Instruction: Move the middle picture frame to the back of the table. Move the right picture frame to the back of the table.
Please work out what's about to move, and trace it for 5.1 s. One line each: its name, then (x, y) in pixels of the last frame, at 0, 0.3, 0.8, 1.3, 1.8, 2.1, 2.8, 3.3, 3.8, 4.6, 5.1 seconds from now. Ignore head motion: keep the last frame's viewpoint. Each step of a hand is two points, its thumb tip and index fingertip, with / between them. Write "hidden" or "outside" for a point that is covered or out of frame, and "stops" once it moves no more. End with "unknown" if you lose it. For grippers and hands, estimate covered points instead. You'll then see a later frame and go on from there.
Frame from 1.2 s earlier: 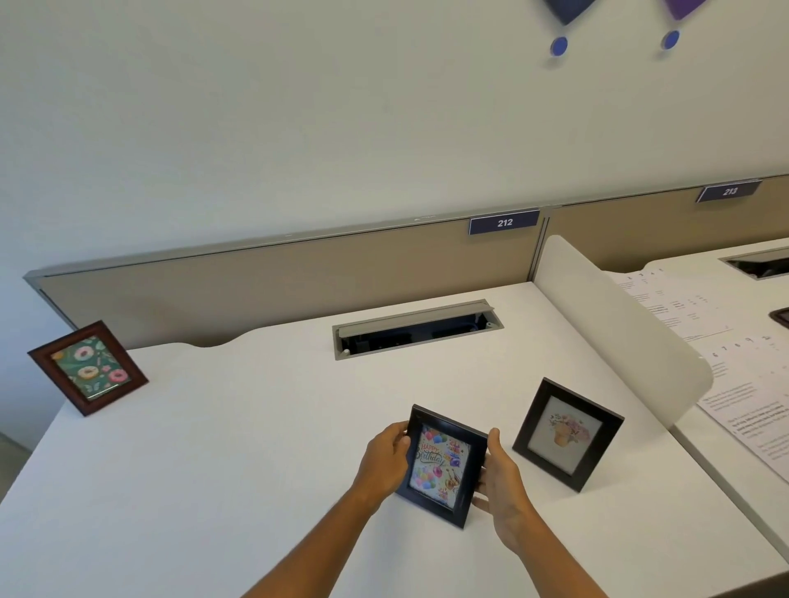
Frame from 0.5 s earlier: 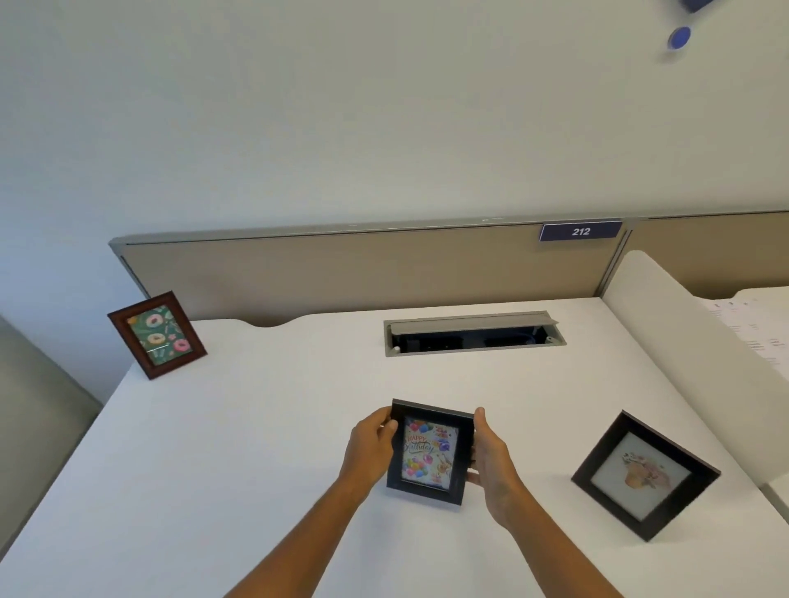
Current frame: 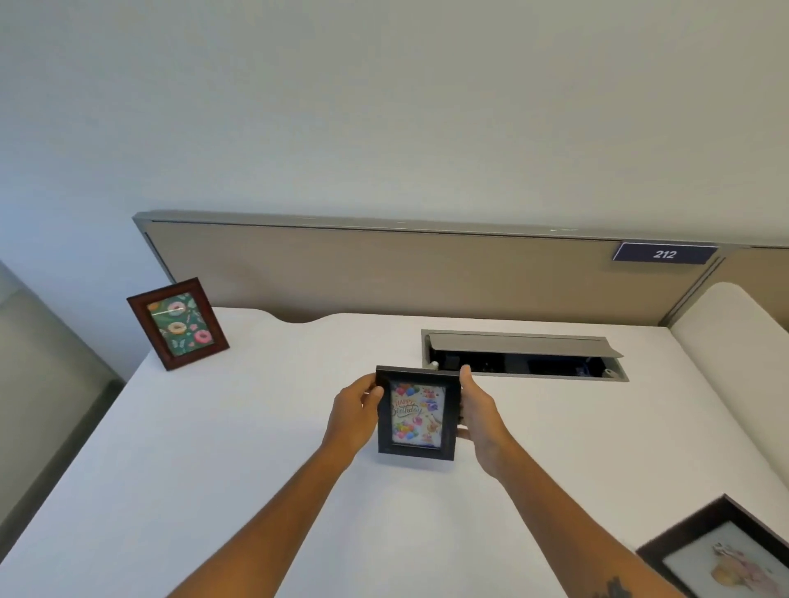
black frame with birthday picture: (418, 413) (402, 357) (395, 320) (397, 327) stops
left hand: (378, 389)/(382, 381) (366, 334)/(366, 327) (365, 297)/(365, 294) (367, 303)/(367, 300) (367, 306)/(366, 304) (368, 307)/(367, 306) (401, 377)/(372, 340) (476, 459)/(441, 403) (588, 546)/(551, 473) (660, 580)/(626, 516) (681, 533)/(678, 488)
right hand: (463, 368)/(431, 387) (438, 313)/(414, 331) (425, 279)/(410, 296) (425, 285)/(410, 302) (424, 289)/(408, 305) (426, 289)/(412, 308) (441, 366)/(455, 333) (497, 467)/(515, 424) (604, 557)/(635, 510) outside outside/(788, 570)

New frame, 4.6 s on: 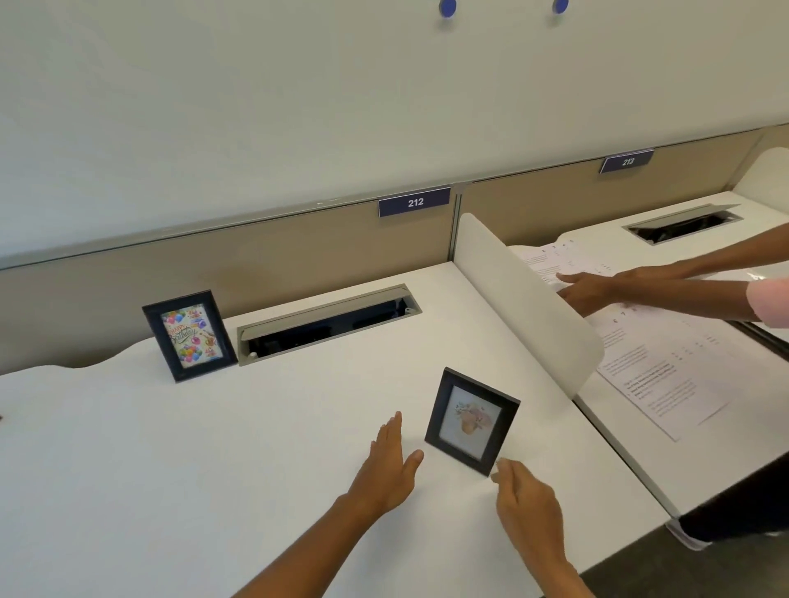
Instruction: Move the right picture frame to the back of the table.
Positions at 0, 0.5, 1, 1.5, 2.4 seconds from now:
black frame with flower picture: (471, 422) (470, 419) (470, 417) (450, 338) (448, 274)
left hand: (418, 449)/(397, 413) (429, 407)/(428, 376) (432, 392)/(444, 380) (416, 319)/(424, 309) (420, 262)/(427, 259)
right hand: (505, 465)/(494, 475) (517, 399)/(493, 401) (514, 378)/(480, 393) (483, 297)/(466, 309) (471, 239)/(467, 247)

